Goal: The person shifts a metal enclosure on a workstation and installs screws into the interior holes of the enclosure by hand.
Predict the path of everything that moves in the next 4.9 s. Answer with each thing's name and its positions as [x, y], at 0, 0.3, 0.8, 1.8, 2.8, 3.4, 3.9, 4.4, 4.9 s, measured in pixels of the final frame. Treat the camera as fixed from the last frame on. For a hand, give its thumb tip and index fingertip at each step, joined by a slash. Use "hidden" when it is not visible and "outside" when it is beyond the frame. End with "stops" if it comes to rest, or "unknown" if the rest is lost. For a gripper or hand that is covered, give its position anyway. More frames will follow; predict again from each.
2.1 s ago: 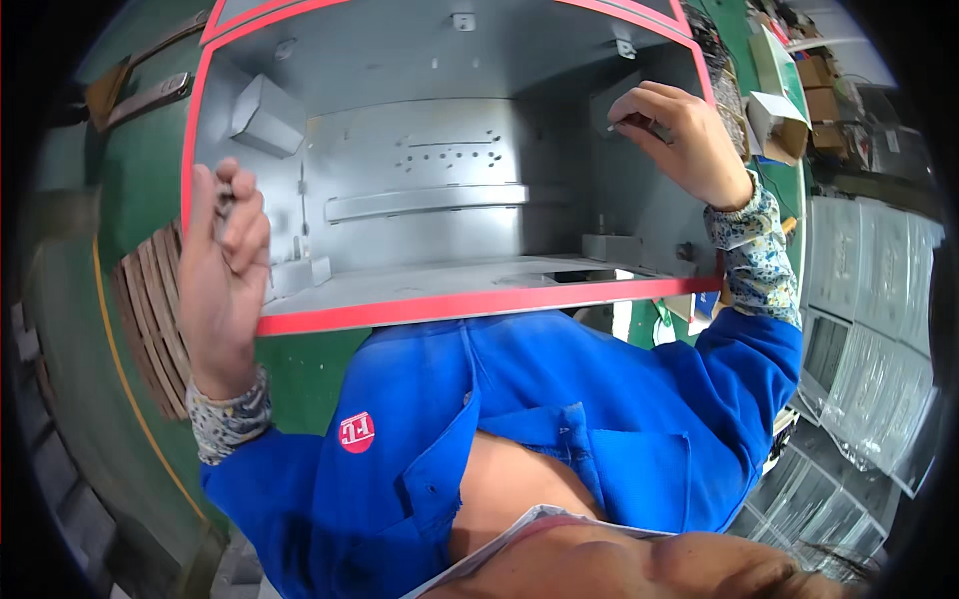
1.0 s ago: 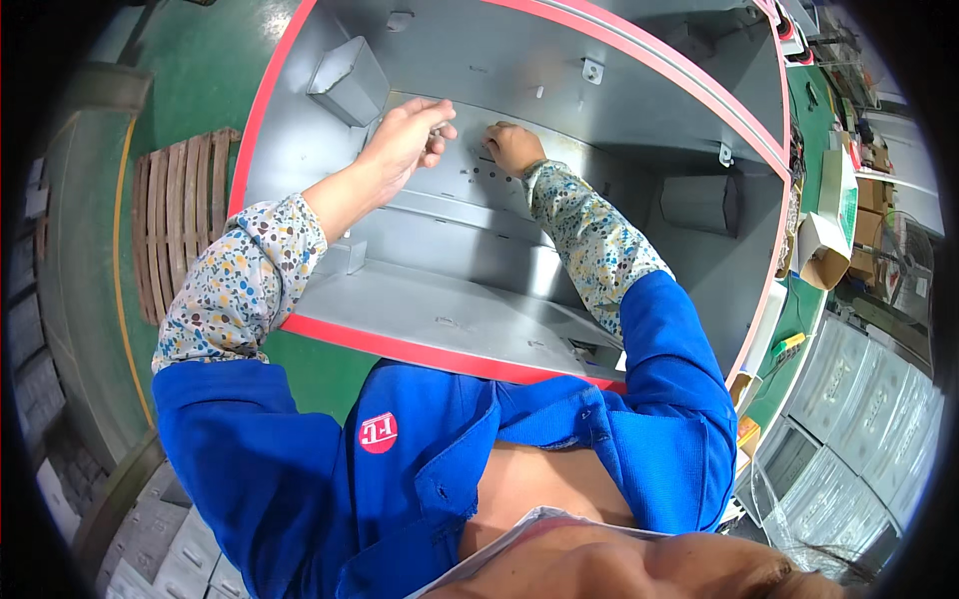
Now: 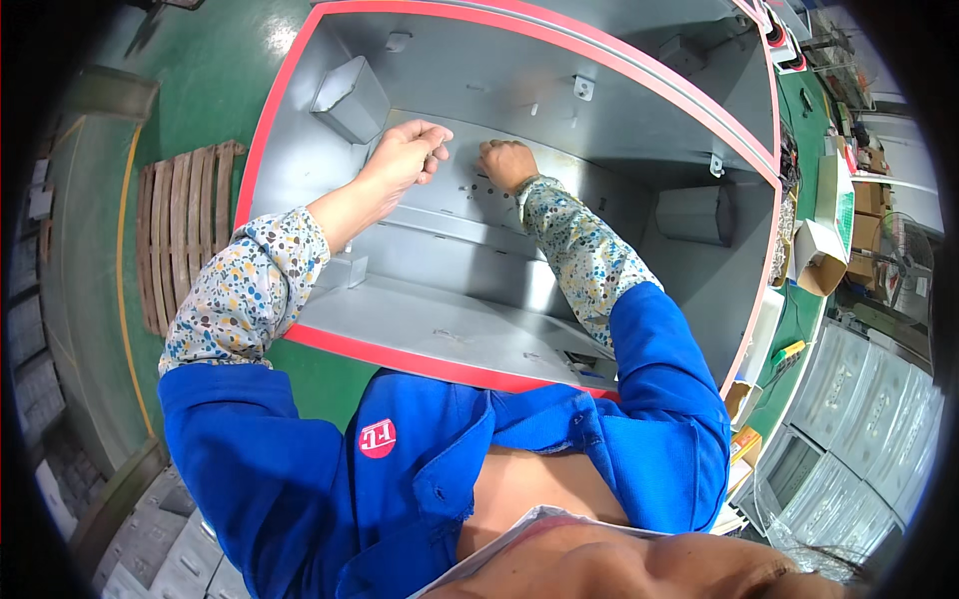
handful of small metal screws: [430, 154] [431, 153] hidden hidden hidden hidden hidden hidden [449, 98]
left hand: [441, 132]/[450, 140] [440, 135]/[449, 138] [440, 129]/[446, 131] [439, 129]/[448, 129] [440, 126]/[445, 129] [449, 123]/[447, 127] [458, 111]/[464, 113] [452, 63]/[462, 68] [450, 73]/[464, 73]
right hand: [478, 161]/[489, 157] [470, 160]/[483, 153] [472, 146]/[470, 147] [482, 196]/[480, 190] [477, 194]/[477, 191] [467, 125]/[454, 115] [506, 143]/[501, 137] [412, 202]/[405, 198] [402, 177]/[393, 169]

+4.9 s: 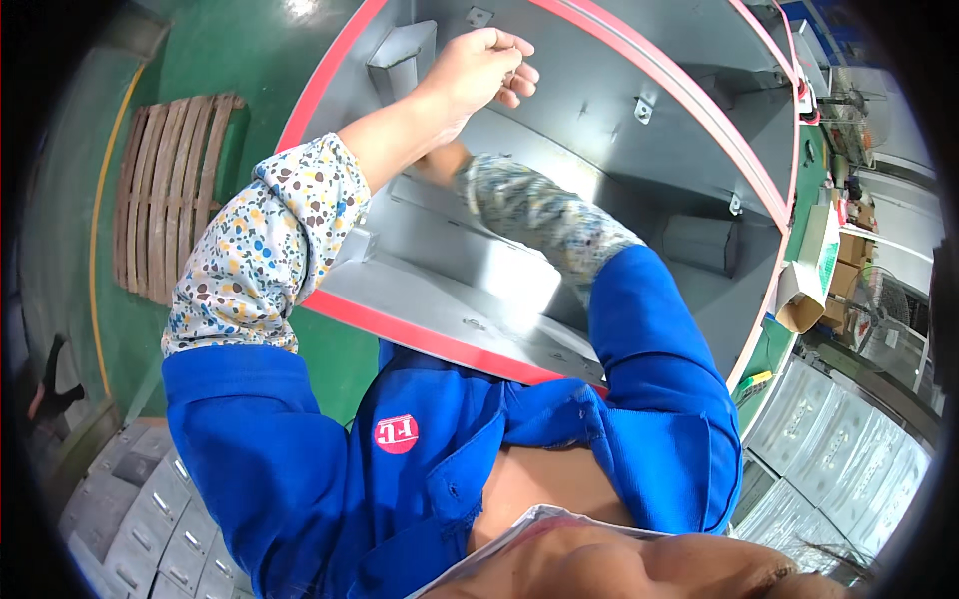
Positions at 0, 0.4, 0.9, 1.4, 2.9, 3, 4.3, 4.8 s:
handful of small metal screws: [508, 76] [490, 112] [498, 136] [497, 140] [500, 128] [500, 128] [514, 235] [510, 232]
left hand: [518, 51]/[529, 55] [512, 95]/[525, 104] [512, 117]/[524, 132] [515, 111]/[518, 126] [524, 132]/[523, 142] [525, 131]/[524, 143] [558, 208]/[553, 234] [550, 218]/[550, 233]
right hand: [413, 150]/[405, 141] [566, 176]/[558, 172] [585, 191]/[586, 191] [575, 189]/[581, 191] [565, 220]/[570, 220] [564, 221]/[570, 221] [686, 380]/[687, 376] [657, 374]/[656, 373]

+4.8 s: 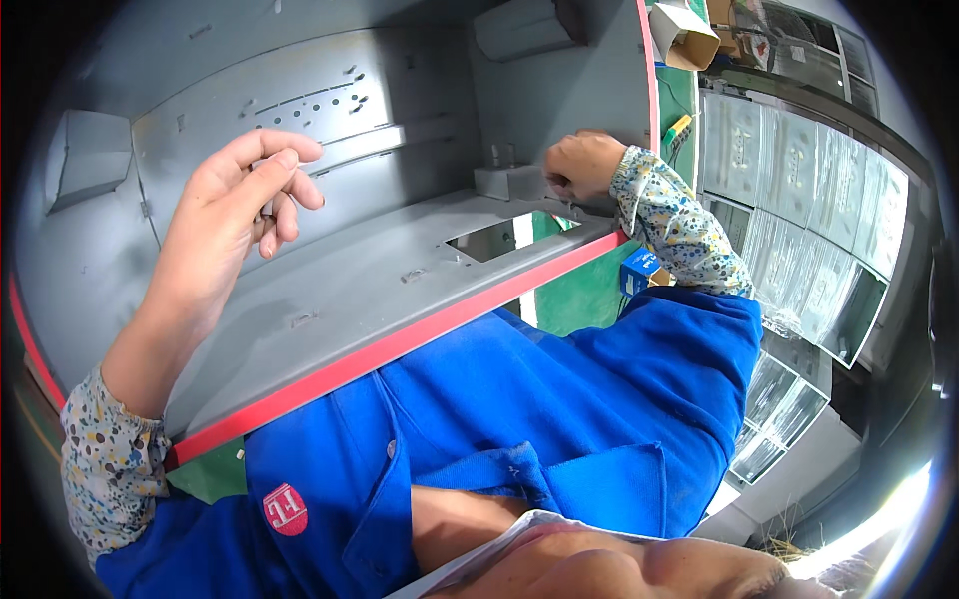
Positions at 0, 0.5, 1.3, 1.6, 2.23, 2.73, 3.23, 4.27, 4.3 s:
handful of small metal screws: [267, 205] [264, 200] hidden hidden [57, 444] [57, 455] [58, 454] [514, 298] [518, 294]
left hand: [293, 151]/[316, 159] [281, 144]/[310, 148] [277, 114]/[287, 152] [183, 131]/[235, 199] unknown
right hand: [569, 188]/[566, 187] [564, 186]/[563, 186] [557, 197]/[572, 180] [301, 131]/[215, 69] [145, 386]/[137, 397] [141, 399]/[137, 389] [141, 395]/[133, 391] [510, 188]/[474, 231] [516, 186]/[485, 228]

